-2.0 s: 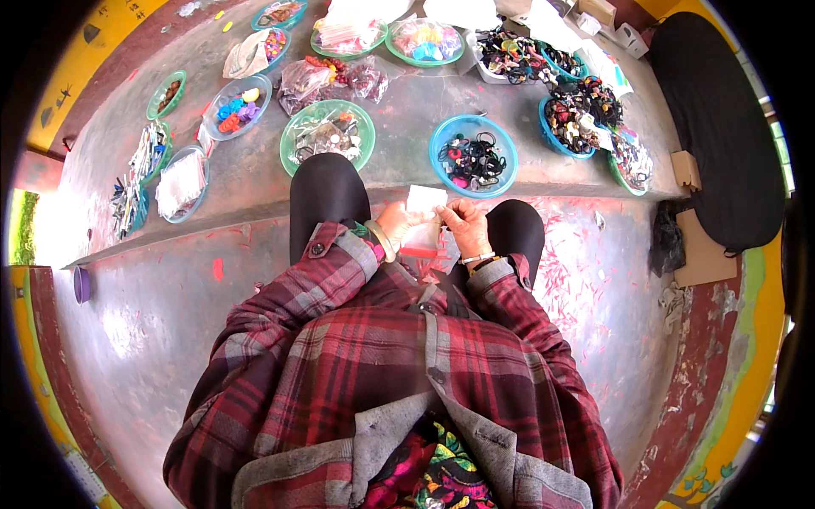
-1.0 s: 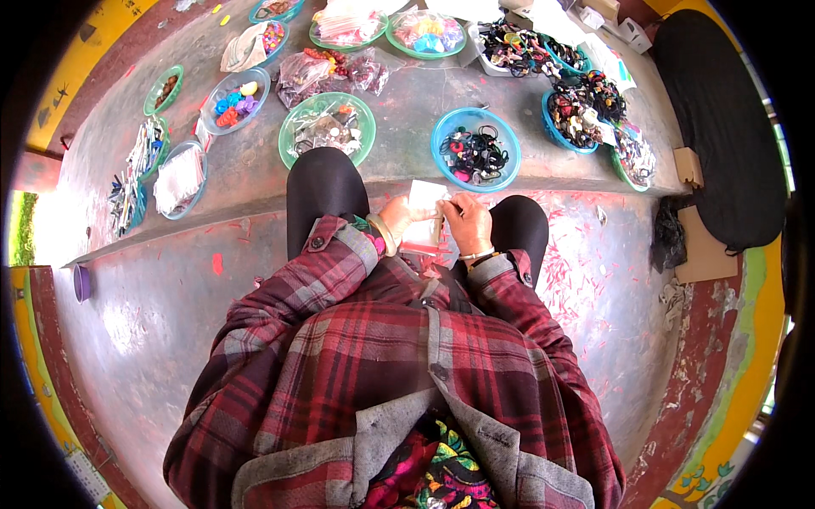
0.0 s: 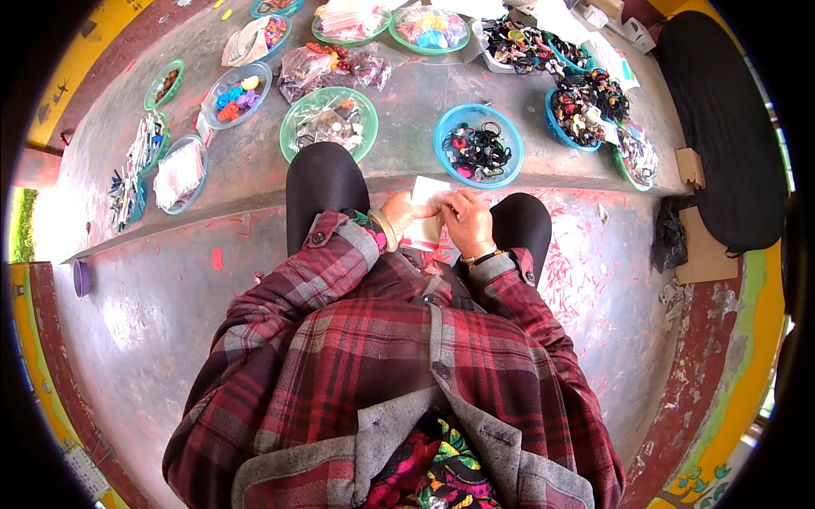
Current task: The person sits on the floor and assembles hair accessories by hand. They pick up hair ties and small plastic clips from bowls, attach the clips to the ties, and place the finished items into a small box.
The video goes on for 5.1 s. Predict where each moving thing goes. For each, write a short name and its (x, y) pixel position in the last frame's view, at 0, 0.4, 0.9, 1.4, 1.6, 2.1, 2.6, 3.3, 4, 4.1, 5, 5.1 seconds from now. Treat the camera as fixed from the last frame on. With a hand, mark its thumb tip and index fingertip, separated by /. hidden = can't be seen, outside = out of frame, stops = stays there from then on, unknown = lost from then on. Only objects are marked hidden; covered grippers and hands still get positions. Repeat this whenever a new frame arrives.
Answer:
stack of small plastic bags with red strips: (427, 211) (429, 211) (429, 213) (428, 213) (423, 211) (408, 174) (404, 153) stops
single clear plastic bag with red strip: hidden hidden hidden (441, 209) (486, 184) (491, 184) (458, 182) (441, 201) (438, 190) stops
left hand: (435, 209)/(440, 200) (436, 216)/(442, 201) (435, 221)/(445, 201) (432, 222)/(441, 204) (426, 220)/(434, 203) (406, 175)/(401, 170) (434, 184)/(439, 172) (442, 209)/(448, 181) (430, 190)/(433, 192) (433, 192)/(435, 195) (436, 198)/(435, 200) (437, 198)/(433, 200)
right hand: (446, 205)/(444, 199) (449, 200)/(450, 199) (445, 203)/(444, 202) (457, 192)/(457, 194) (476, 186)/(475, 188) (480, 189)/(477, 193) (479, 186)/(475, 188) (462, 197)/(458, 204) (449, 208)/(444, 208) stops

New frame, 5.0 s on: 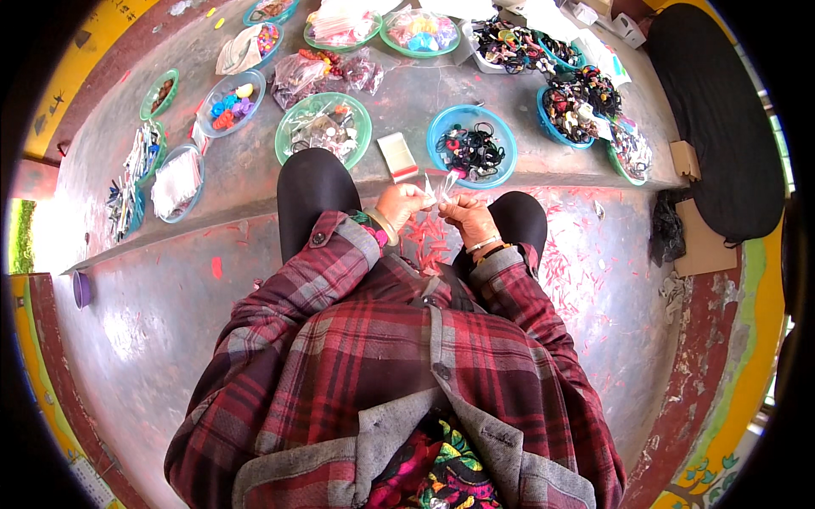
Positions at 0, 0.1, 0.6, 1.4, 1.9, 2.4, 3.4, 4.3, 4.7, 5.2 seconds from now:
single clear plastic bag with red strip: (439, 190) (438, 190) (438, 188) (441, 188) (432, 187) (424, 176) (433, 181) (436, 186) (437, 189) (437, 208)
right hand: (444, 206)/(446, 207) (444, 205)/(444, 206) (443, 208)/(444, 208) (445, 206)/(446, 207) (444, 208)/(452, 210) (450, 198)/(455, 197) (443, 209)/(446, 212) (438, 219)/(438, 218) (458, 200)/(461, 188) (449, 208)/(449, 206)

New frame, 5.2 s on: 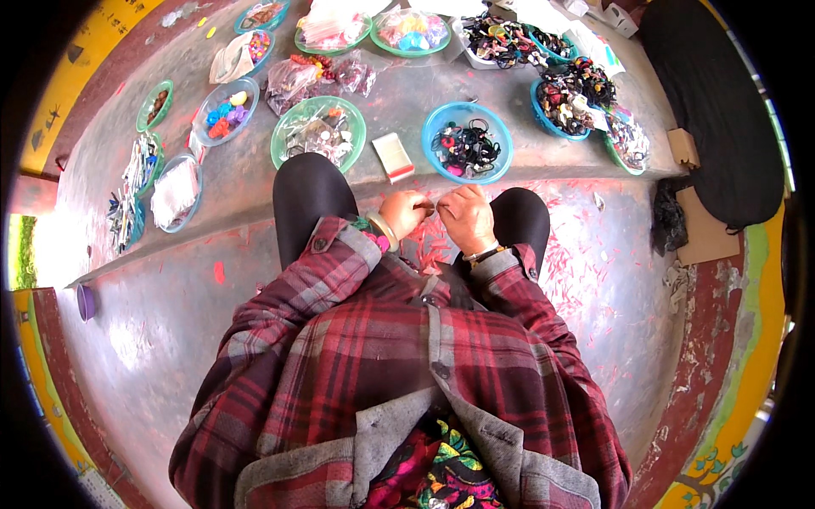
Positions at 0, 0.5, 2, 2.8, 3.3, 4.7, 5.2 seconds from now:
single clear plastic bag with red strip: (433, 207) (434, 201) (427, 193) (438, 205) (432, 219) (426, 205) (416, 201)
left hand: (427, 212)/(430, 205) (415, 193)/(418, 191) (416, 184)/(423, 184) (431, 200)/(436, 198) (434, 204)/(444, 198) (430, 199)/(423, 196) (411, 205)/(419, 191)
right hand: (444, 207)/(444, 204) (454, 196)/(451, 197) (456, 196)/(446, 201) (455, 204)/(442, 207) (452, 214)/(437, 213) (436, 223)/(433, 216) (429, 204)/(417, 195)

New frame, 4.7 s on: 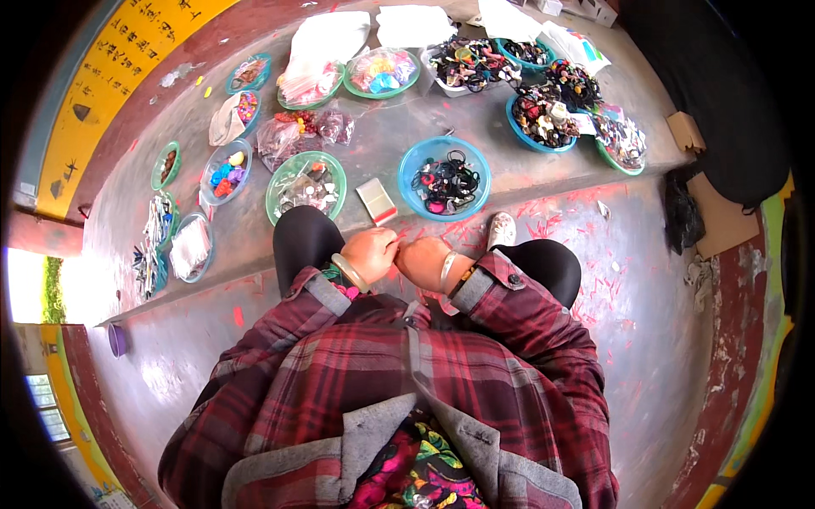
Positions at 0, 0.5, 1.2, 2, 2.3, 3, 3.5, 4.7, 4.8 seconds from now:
single clear plastic bag with red strip: (397, 249) (389, 246) (386, 227) (374, 229) (375, 232) (384, 235) stops
black hair tie with gold beads: hidden hidden hidden hidden hidden (471, 175) (457, 142) (387, 227) (391, 227)
left hand: (398, 244)/(394, 241) (385, 250)/(394, 236) (384, 235)/(391, 224) (375, 227)/(383, 226) (381, 231)/(387, 231) (387, 234)/(392, 235) (386, 233)/(391, 232) (383, 226)/(392, 228) (384, 226)/(391, 225)
right hand: (409, 266)/(407, 259) (401, 248)/(390, 240) (395, 230)/(400, 226) (428, 180)/(423, 172) (465, 183)/(469, 183) (472, 168)/(477, 172) (476, 136)/(469, 141) (395, 225)/(391, 217) (396, 224)/(391, 213)

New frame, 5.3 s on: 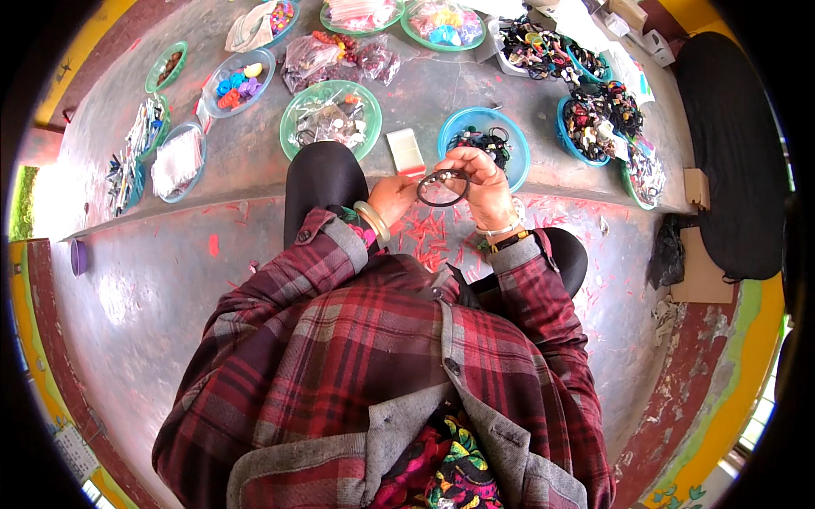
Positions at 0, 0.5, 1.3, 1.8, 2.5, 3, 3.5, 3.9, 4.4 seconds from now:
single clear plastic bag with red strip: (418, 191) (417, 192) (420, 196) (422, 199) (419, 207) (417, 204) (419, 204) (419, 208) (418, 211)
black hair tie with gold beads: (442, 187) (441, 187) (427, 178) (435, 184) (431, 201) (431, 193) (434, 193) (432, 198) (430, 199)
left hand: (419, 187)/(417, 193) (417, 187)/(417, 191) (421, 190)/(426, 199) (422, 189)/(429, 194) (422, 194)/(434, 190) stops
right hand: (448, 183)/(450, 156) (448, 177)/(448, 162) (440, 184)/(447, 180) (437, 191)/(441, 187) (439, 194)/(436, 193) (452, 179)/(444, 167) (448, 183)/(447, 176) (444, 190)/(439, 181) (447, 189)/(442, 183)

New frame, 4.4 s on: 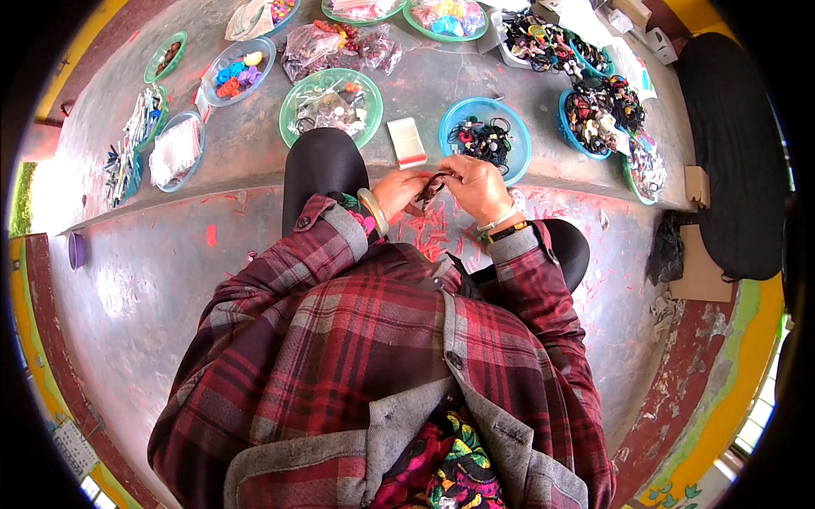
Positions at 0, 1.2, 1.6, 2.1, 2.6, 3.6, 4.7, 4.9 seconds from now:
single clear plastic bag with red strip: (419, 199) (418, 201) (417, 200) (418, 199) (419, 194) (425, 176) (430, 172) (428, 169)
black hair tie with gold beads: (432, 187) (425, 196) (424, 196) (426, 199) (428, 195) (445, 160) (432, 197) (432, 195)
left hand: (427, 179)/(438, 179) (424, 175)/(435, 185) (423, 174)/(435, 182) (423, 171)/(434, 176) (419, 162)/(434, 168) (427, 176)/(432, 178) (427, 176)/(437, 171) (423, 170)/(433, 170)
right hand: (449, 177)/(444, 171) (439, 188)/(434, 186) (436, 182)/(435, 176) (428, 194)/(427, 180) (433, 185)/(431, 179) (462, 154)/(460, 155) (443, 179)/(441, 177) (441, 175)/(440, 170)

